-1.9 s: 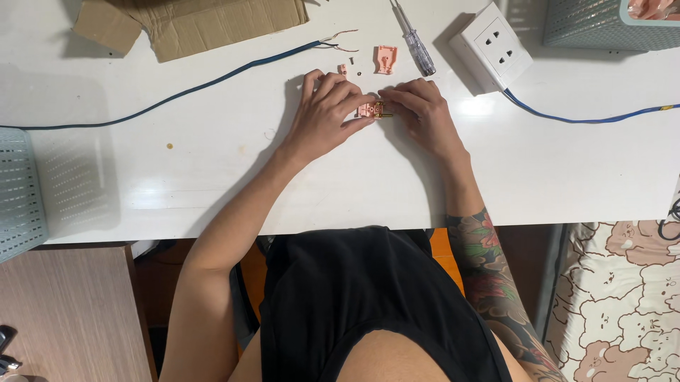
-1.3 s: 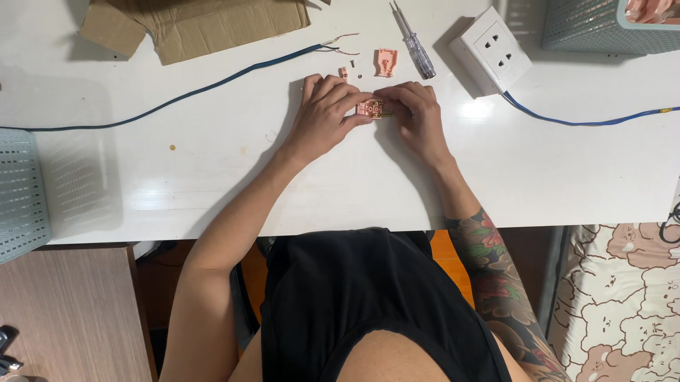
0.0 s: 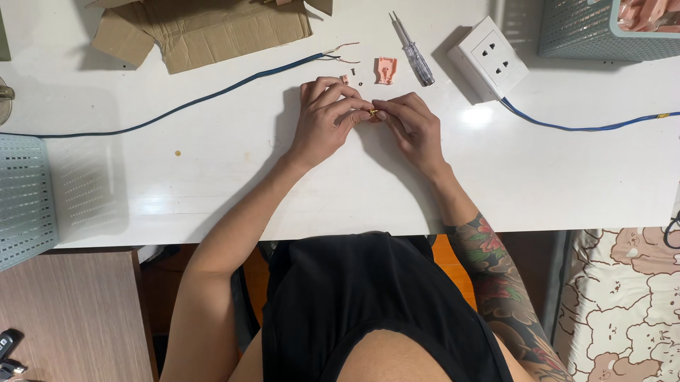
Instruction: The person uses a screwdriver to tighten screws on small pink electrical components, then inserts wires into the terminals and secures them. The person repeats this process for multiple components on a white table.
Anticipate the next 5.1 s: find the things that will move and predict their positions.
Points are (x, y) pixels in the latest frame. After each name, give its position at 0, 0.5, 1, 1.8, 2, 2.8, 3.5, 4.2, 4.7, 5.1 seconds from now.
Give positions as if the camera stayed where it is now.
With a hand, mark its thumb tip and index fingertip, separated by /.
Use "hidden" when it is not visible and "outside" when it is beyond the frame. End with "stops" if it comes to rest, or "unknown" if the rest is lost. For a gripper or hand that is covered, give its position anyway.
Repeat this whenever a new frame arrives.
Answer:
dark blue cable with stripped ends: (187, 104) (187, 104) (187, 104) (194, 118) (193, 132) (179, 144) stops
brass plug pin: (374, 111) (372, 110) (377, 111) (407, 98) (402, 100) (385, 108) (393, 105) (388, 107) stops
left hand: (371, 112)/(370, 108) (372, 113)/(366, 109) (373, 112)/(373, 112) (352, 72)/(350, 74) (367, 93)/(370, 104) (380, 111)/(386, 114) (374, 101)/(375, 107) (371, 106)/(372, 109) (378, 116)/(376, 111) (379, 112)/(377, 105)
right hand: (379, 112)/(374, 104) (376, 114)/(373, 103) (381, 112)/(379, 107) (408, 99)/(409, 91) (404, 101)/(404, 92) (387, 110)/(387, 104) (396, 105)/(394, 99) (390, 107)/(390, 102) (389, 107)/(385, 103) (390, 108)/(383, 99)

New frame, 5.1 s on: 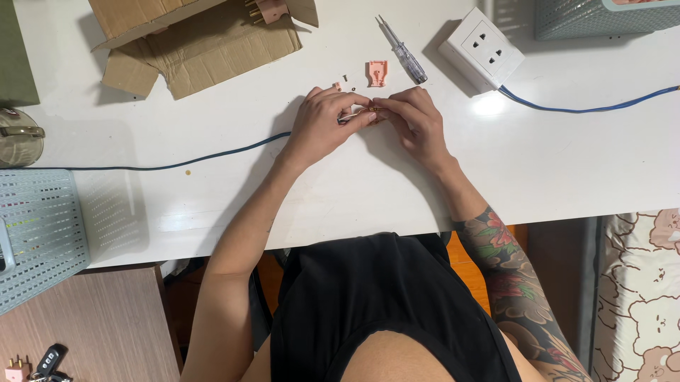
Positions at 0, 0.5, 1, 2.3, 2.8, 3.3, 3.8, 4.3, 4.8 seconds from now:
clear-handled tester screwdriver: (403, 52) (403, 52) (403, 52) (398, 101) (394, 105) (377, 109) stops
left hand: (372, 114)/(370, 107) (374, 115)/(371, 109) (372, 114)/(371, 108) (369, 115)/(368, 118) stops
right hand: (382, 109)/(374, 101) (381, 108)/(377, 102) (394, 101)/(391, 91) (412, 105)/(422, 88) (402, 115)/(404, 95) (379, 114)/(376, 103) (370, 111)/(366, 97) (375, 104)/(357, 92) (371, 104)/(362, 95)

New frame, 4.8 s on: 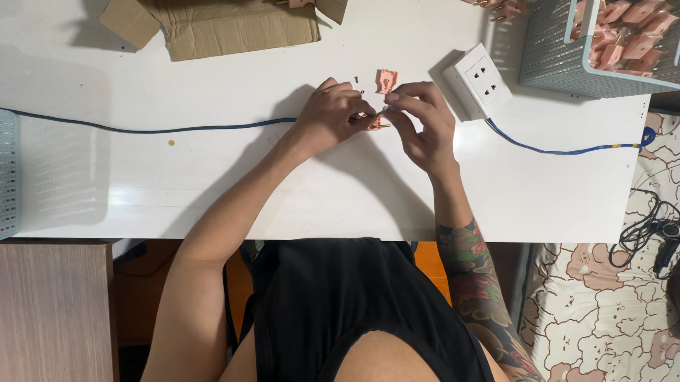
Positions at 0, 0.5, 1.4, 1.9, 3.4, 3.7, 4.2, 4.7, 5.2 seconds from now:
clear-handled tester screwdriver: (391, 110) (394, 111) (392, 114) (391, 112) (417, 106) (417, 109) (413, 110) (410, 107) (424, 99)
dark blue cable with stripped ends: (173, 129) (172, 130) (173, 129) (173, 129) (179, 134) (179, 136) (186, 136) (181, 135) (178, 135)
left hand: (375, 121)/(369, 119) (375, 121)/(373, 118) (378, 123)/(372, 120) (376, 122)/(372, 118) (380, 119)/(378, 119) (378, 121)/(375, 115) (372, 141)/(375, 108) (366, 133)/(375, 112) (368, 130)/(367, 122)
right hand: (391, 108)/(389, 97) (385, 117)/(395, 102) (380, 121)/(382, 102) (386, 114)/(390, 101) (393, 106)/(397, 108) (389, 108)/(396, 108) (385, 115)/(394, 116) (384, 110)/(395, 114) (425, 109)/(406, 101)

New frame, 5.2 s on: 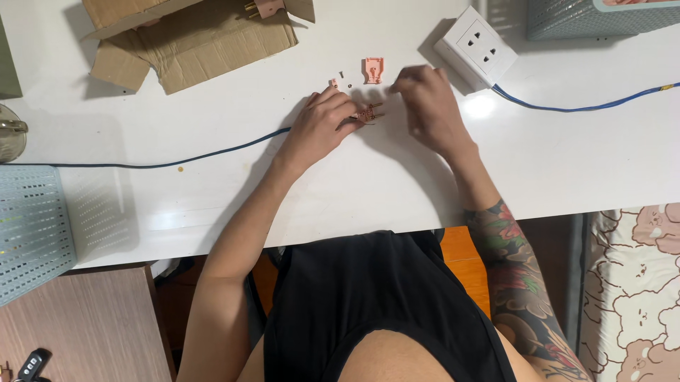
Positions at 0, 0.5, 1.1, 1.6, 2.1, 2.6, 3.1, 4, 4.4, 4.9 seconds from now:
clear-handled tester screwdriver: (409, 82) (394, 81) (388, 89) (387, 92) (391, 86) (378, 95) (376, 94) (387, 91) (421, 70) (410, 82)
right hand: (415, 91)/(391, 87) (390, 83)/(389, 70) (377, 97)/(390, 79) (373, 98)/(391, 82) (374, 95)/(395, 71) (372, 90)/(366, 85) (389, 94)/(369, 76) (369, 92)/(380, 83) (427, 82)/(437, 87) (382, 119)/(380, 109)

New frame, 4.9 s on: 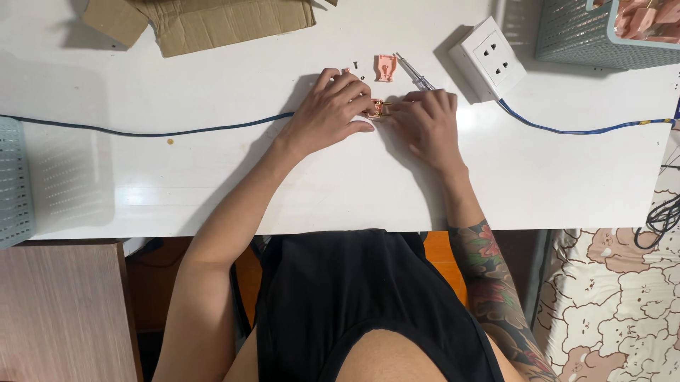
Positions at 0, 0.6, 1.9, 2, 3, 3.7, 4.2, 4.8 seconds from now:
left hand: (373, 126)/(364, 111) (374, 117)/(363, 110) (383, 108)/(377, 111) (383, 109)/(377, 112) (380, 109)/(373, 113) (381, 120)/(379, 101) (380, 117)/(379, 105) (377, 114)/(376, 107)

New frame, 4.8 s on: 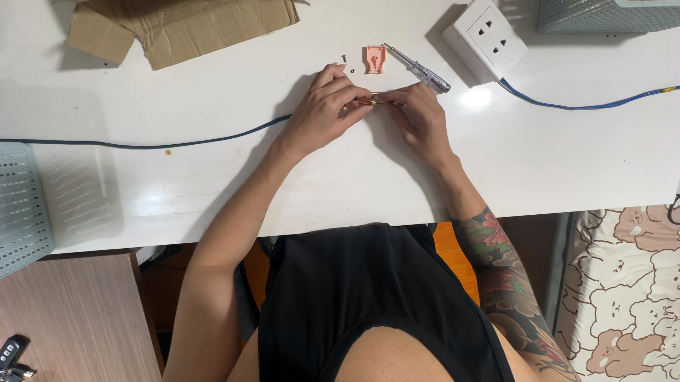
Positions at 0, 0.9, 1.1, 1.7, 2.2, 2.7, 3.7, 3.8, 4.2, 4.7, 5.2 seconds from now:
clear-handled tester screwdriver: (419, 69) (419, 69) (419, 69) (417, 67) (434, 90) (413, 100) (406, 99) (404, 97) (398, 88) stops
right hand: (388, 102)/(381, 100) (387, 106)/(379, 98) (387, 106)/(380, 96) (430, 79)/(428, 72) (436, 92)/(436, 82) (411, 101)/(422, 91) (399, 100)/(420, 91) (396, 102)/(416, 83) (400, 88)/(410, 63) (397, 81)/(404, 72) (414, 91)/(401, 67)

